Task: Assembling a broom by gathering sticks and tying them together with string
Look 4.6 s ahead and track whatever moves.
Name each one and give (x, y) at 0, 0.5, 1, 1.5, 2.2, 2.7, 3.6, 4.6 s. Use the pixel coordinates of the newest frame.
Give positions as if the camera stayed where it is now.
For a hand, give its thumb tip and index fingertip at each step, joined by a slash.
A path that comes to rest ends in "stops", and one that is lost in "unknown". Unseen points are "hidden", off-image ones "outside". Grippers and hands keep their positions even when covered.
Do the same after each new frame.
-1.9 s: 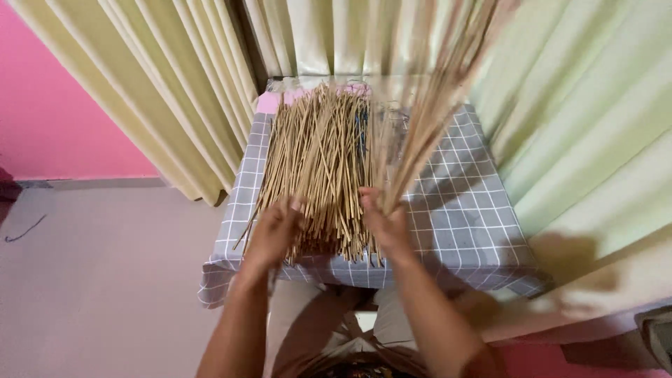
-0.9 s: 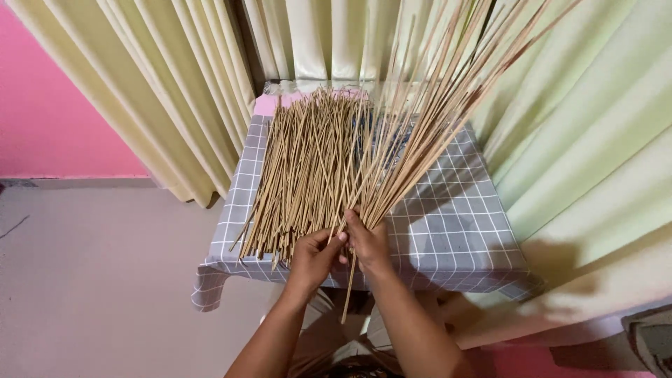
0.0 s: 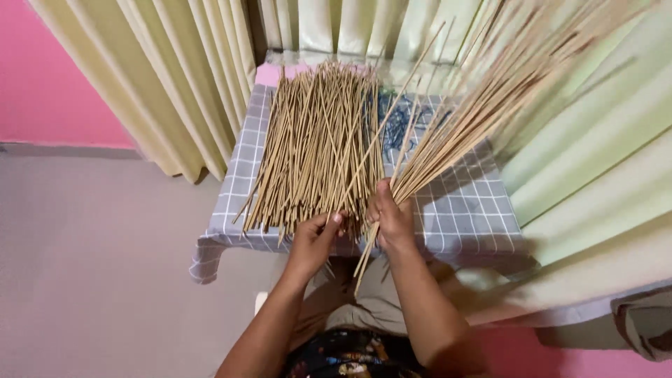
bundle of thin sticks: (462, 126) (483, 120) (507, 117) (568, 87) (509, 111) (521, 109) (479, 117) (469, 128)
left hand: (339, 215)/(346, 227) (362, 223)/(369, 232) (385, 248)/(398, 230) (296, 216)/(300, 213) (266, 161)/(262, 165) (267, 157)/(259, 161) (340, 192)/(344, 192) (352, 214)/(354, 210)
right hand: (387, 182)/(382, 194) (395, 179)/(386, 186) (411, 189)/(405, 195) (516, 84)/(513, 102) (435, 169)/(435, 168) (435, 167)/(436, 167) (386, 177)/(380, 170) (370, 191)/(367, 193)

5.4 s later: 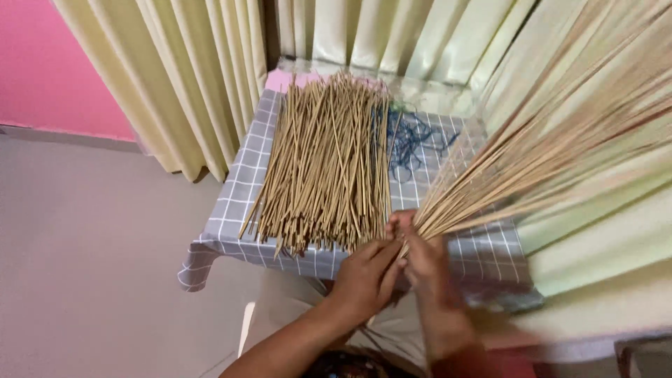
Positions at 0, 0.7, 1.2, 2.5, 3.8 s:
bundle of thin sticks: (514, 163) (514, 136) (387, 131) (232, 201) (201, 195)
left hand: (399, 265)/(399, 242) (368, 274)/(368, 264) (392, 189)/(402, 170) (297, 196)/(301, 219) (322, 210)/(313, 232)
right hand: (404, 220)/(400, 222) (425, 204)/(427, 201) (360, 223)/(365, 227) (382, 324)/(380, 299) (351, 243)/(354, 239)

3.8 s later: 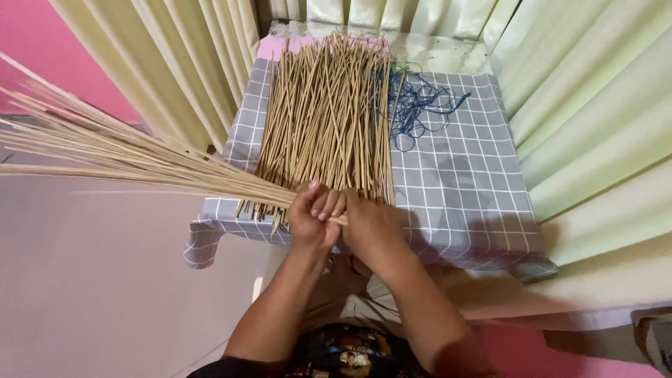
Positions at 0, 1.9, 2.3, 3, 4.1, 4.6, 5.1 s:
bundle of thin sticks: (184, 170) (165, 169) (161, 163) (216, 133) (170, 139) (224, 144) (158, 114)
length of blue string: hidden hidden outside (332, 170) (305, 146) (367, 265) (243, 88)
left hand: (313, 181)/(304, 205) (256, 152)/(252, 153) (249, 144)/(248, 143) (359, 196)/(308, 133) (294, 108)/(284, 136) (380, 246)/(350, 236) (249, 51)/(243, 96)

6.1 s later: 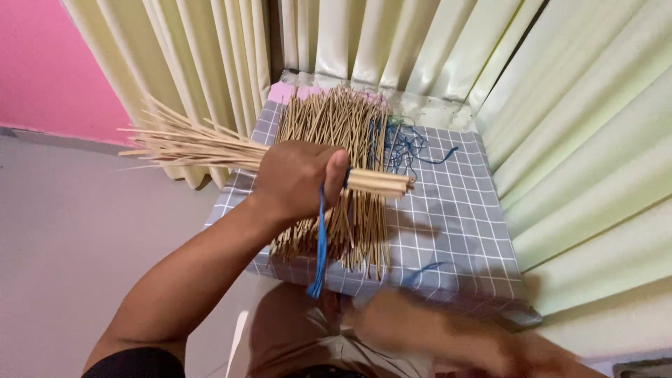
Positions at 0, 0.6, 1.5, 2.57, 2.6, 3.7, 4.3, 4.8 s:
bundle of thin sticks: (252, 156) (288, 178) (277, 186) (266, 200) (267, 200) (268, 201) (274, 200) (249, 197)
length of blue string: (326, 200) (365, 248) (386, 231) (373, 235) (375, 236) (382, 240) (387, 246) (360, 211)
left hand: (340, 156)/(330, 179) (389, 226)/(368, 221) (374, 219)/(362, 215) (374, 213)/(360, 219) (375, 214)/(362, 219) (375, 225)/(365, 224) (380, 234)/(368, 230) (356, 200)/(341, 210)
right hand: (351, 327)/(362, 329) (535, 82)/(525, 90) (452, 210)/(446, 215) (403, 273)/(399, 269) (416, 260)/(407, 252) (394, 230)/(383, 229) (416, 219)/(402, 215) (370, 287)/(354, 288)

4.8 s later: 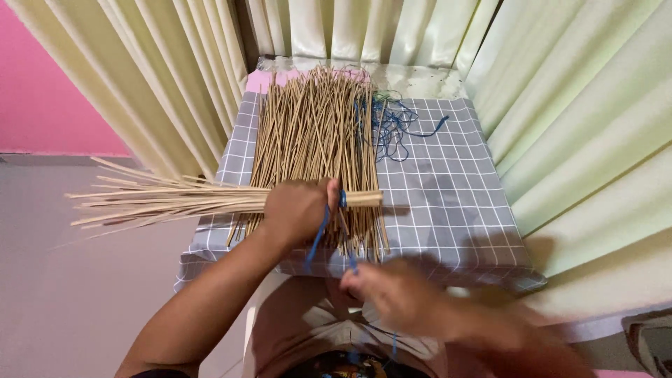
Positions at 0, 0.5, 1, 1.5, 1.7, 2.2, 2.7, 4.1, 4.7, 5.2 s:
bundle of thin sticks: (226, 200) (222, 210) (253, 225) (202, 240) (191, 229) (294, 149) (417, 173) (411, 192) (416, 199) (418, 202)
length of blue string: (342, 200) (346, 213) (368, 250) (341, 269) (357, 280) (373, 264) (431, 265) (401, 248) (393, 259) (405, 270)
left hand: (337, 189)/(325, 201) (333, 193)/(323, 209) (358, 232)/(344, 241) (338, 246)/(321, 254) (342, 258)/(325, 260) (401, 251)/(394, 267) (417, 276)/(423, 266) (397, 258)/(388, 271) (385, 251)/(394, 261) (397, 264)/(406, 257)
right hand: (359, 277)/(344, 279) (360, 266)/(346, 270) (389, 193)/(378, 198) (361, 266)/(343, 258) (353, 278)/(347, 280) (381, 274)/(371, 276) (428, 279)/(420, 269) (404, 255)/(397, 246) (407, 260)/(401, 259) (428, 259)/(410, 249)

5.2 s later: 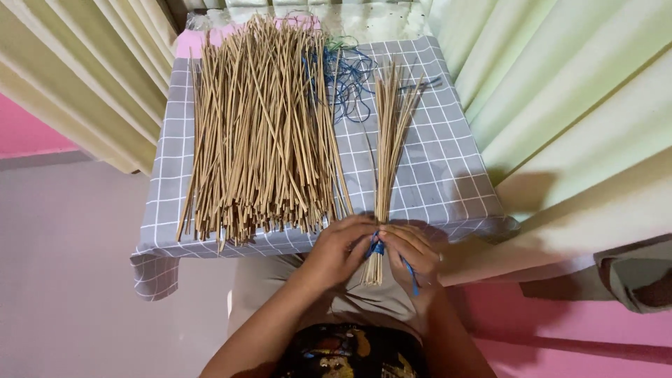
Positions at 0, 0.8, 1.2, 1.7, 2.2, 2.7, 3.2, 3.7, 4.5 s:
bundle of thin sticks: (385, 173) (397, 160) (402, 169) (399, 178) (433, 151) (413, 118) (457, 92) (543, 41) (424, 119)
length of blue string: (378, 248) (379, 227) (390, 246) (385, 254) (450, 228) (435, 197) (546, 144) (650, 112) (430, 183)
left hand: (370, 242)/(379, 233) (340, 220)/(346, 215) (380, 249)/(385, 245) (374, 260)/(382, 252) (254, 268)/(257, 262) (251, 270)/(255, 265) (254, 271)/(259, 267) (259, 270)/(263, 266) (266, 263)/(271, 259)
right hand: (401, 233)/(381, 226) (444, 242)/(440, 240) (402, 252)/(417, 227) (384, 268)/(387, 240) (452, 241)/(448, 225) (441, 204)/(445, 174) (537, 155)/(538, 132) (640, 97)/(622, 112) (434, 229)/(437, 178)

